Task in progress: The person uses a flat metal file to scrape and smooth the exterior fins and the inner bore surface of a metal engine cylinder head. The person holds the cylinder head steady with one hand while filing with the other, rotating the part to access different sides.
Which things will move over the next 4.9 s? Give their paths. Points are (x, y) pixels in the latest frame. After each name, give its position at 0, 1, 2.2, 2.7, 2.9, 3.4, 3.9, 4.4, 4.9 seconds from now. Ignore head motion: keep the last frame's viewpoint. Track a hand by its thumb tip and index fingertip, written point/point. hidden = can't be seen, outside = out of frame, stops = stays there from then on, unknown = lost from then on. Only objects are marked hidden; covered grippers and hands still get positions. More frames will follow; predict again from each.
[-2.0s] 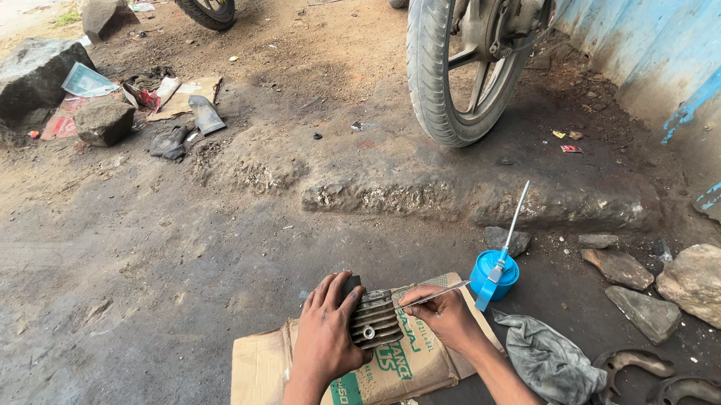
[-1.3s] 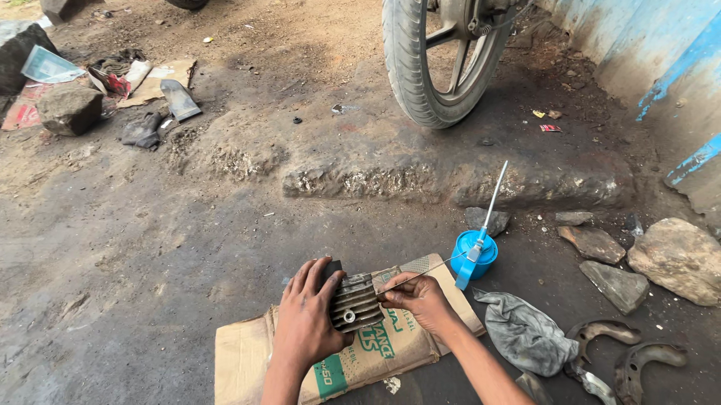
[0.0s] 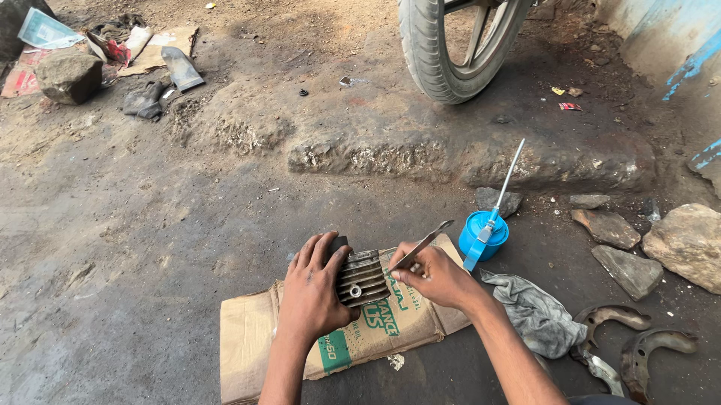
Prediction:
flat metal file: (418, 247) (385, 274) (390, 253) (393, 242) (408, 242) (404, 268) (393, 301) (400, 274) (399, 286)
right hand: (395, 276)/(395, 269) (379, 285)/(386, 276) (388, 268)/(382, 257) (386, 268)/(387, 259) (392, 263)/(393, 254) (399, 283)/(407, 278) (397, 306)/(396, 296) (392, 286)/(385, 274) (402, 290)/(384, 280)

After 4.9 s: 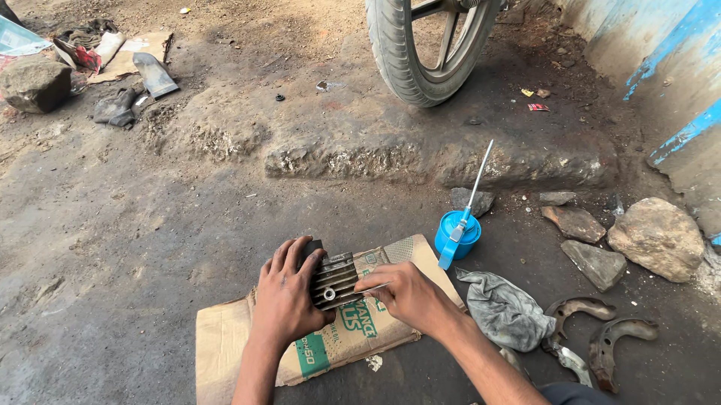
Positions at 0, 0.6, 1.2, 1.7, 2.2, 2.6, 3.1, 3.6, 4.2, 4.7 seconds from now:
flat metal file: (372, 289) (370, 273) (383, 273) (374, 287) (372, 289) (376, 294) (374, 288) (372, 286) stops
right hand: (375, 293)/(357, 284) (364, 290)/(364, 277) (369, 293)/(376, 287) (371, 294)/(371, 284) (368, 295)/(362, 285) (385, 295)/(362, 286) (378, 286)/(366, 284) (375, 290)/(364, 284) stops

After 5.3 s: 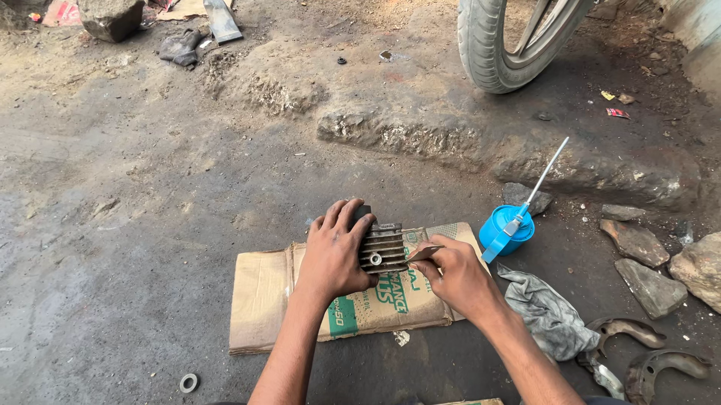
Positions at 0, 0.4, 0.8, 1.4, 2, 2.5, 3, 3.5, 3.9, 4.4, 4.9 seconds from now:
finned metal engine cylinder: (376, 245) (376, 244) (380, 242) (366, 246) (361, 248) (362, 250) (362, 251) (364, 251) (365, 253) (366, 252) (363, 248)
flat metal file: (422, 254) (440, 238) (407, 261) (403, 276) (410, 272) (399, 298) (405, 267) (397, 271) (399, 293) (394, 292) (401, 259)
left hand: (368, 277)/(370, 216) (370, 277)/(370, 216) (373, 273)/(371, 215) (349, 283)/(336, 222) (347, 291)/(339, 228) (345, 295)/(339, 235) (342, 294)/(339, 236) (346, 293)/(342, 233) (345, 300)/(345, 237) (348, 290)/(344, 234) (343, 283)/(340, 230)
right hand: (413, 266)/(413, 257) (422, 257)/(424, 252) (402, 268)/(397, 256) (399, 281)/(385, 266) (384, 277)/(379, 266) (389, 303)/(375, 279) (384, 276)/(388, 269) (386, 279)/(387, 269) (414, 298)/(389, 283) (403, 300)/(379, 276) (386, 271)/(387, 263)

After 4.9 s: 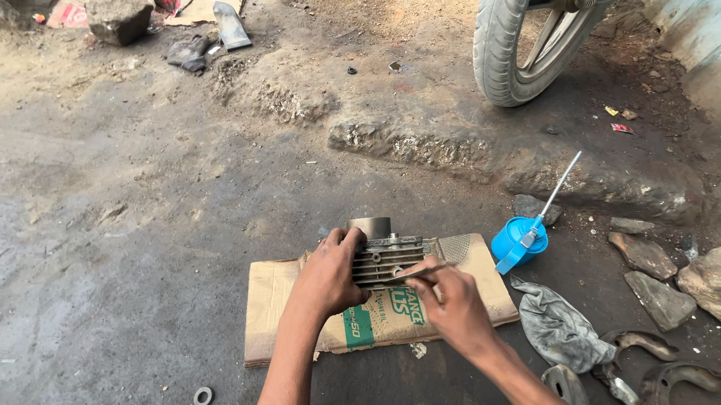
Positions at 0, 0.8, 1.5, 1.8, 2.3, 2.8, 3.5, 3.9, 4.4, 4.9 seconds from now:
flat metal file: (424, 270) (442, 262) (440, 257) (413, 289) (435, 272) (417, 295) (443, 244) (477, 243) (457, 260) (454, 281)
right hand: (408, 282)/(409, 274) (421, 279)/(416, 271) (422, 276)/(424, 272) (410, 291)/(400, 281) (418, 286)/(413, 276) (411, 293)/(403, 282) (424, 271)/(421, 261) (452, 261)/(453, 250) (456, 267)/(454, 255) (464, 293)/(455, 277)

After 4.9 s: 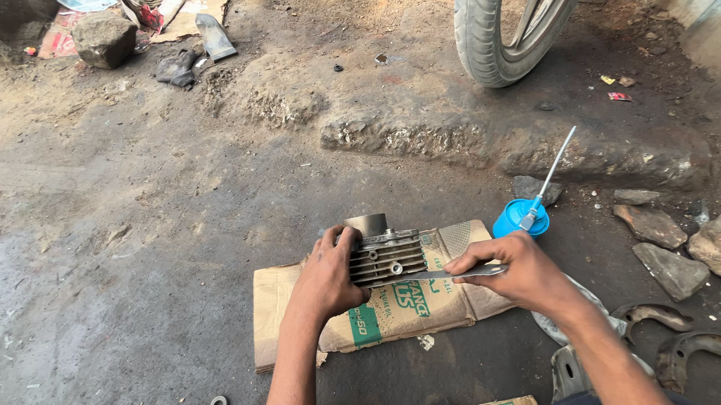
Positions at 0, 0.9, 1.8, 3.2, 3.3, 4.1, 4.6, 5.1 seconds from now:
flat metal file: (448, 273) (467, 264) (402, 265) (437, 279) (432, 268) (426, 292) (429, 267) (426, 270)
right hand: (459, 285)/(449, 269) (461, 273)/(456, 265) (407, 281)/(416, 265) (437, 280)/(430, 271) (428, 275)/(429, 267) (436, 290)/(429, 284) (425, 279)/(418, 259) (434, 278)/(418, 264)

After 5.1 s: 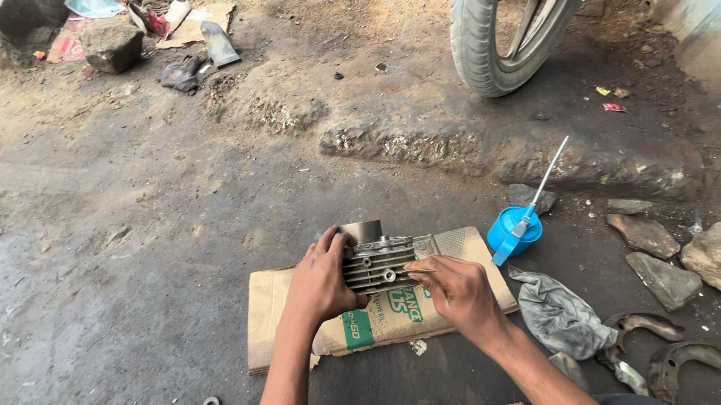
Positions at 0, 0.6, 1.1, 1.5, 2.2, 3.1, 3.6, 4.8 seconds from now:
flat metal file: (419, 271) (412, 249) (414, 298) (441, 252) (428, 256) (417, 271) (437, 251) (425, 275)
right hand: (427, 278)/(411, 264) (421, 258)/(419, 240) (410, 294)/(404, 279) (438, 264)/(437, 254) (425, 268)/(413, 262) (409, 270)/(406, 264) (423, 271)/(420, 258) (427, 274)/(403, 265)

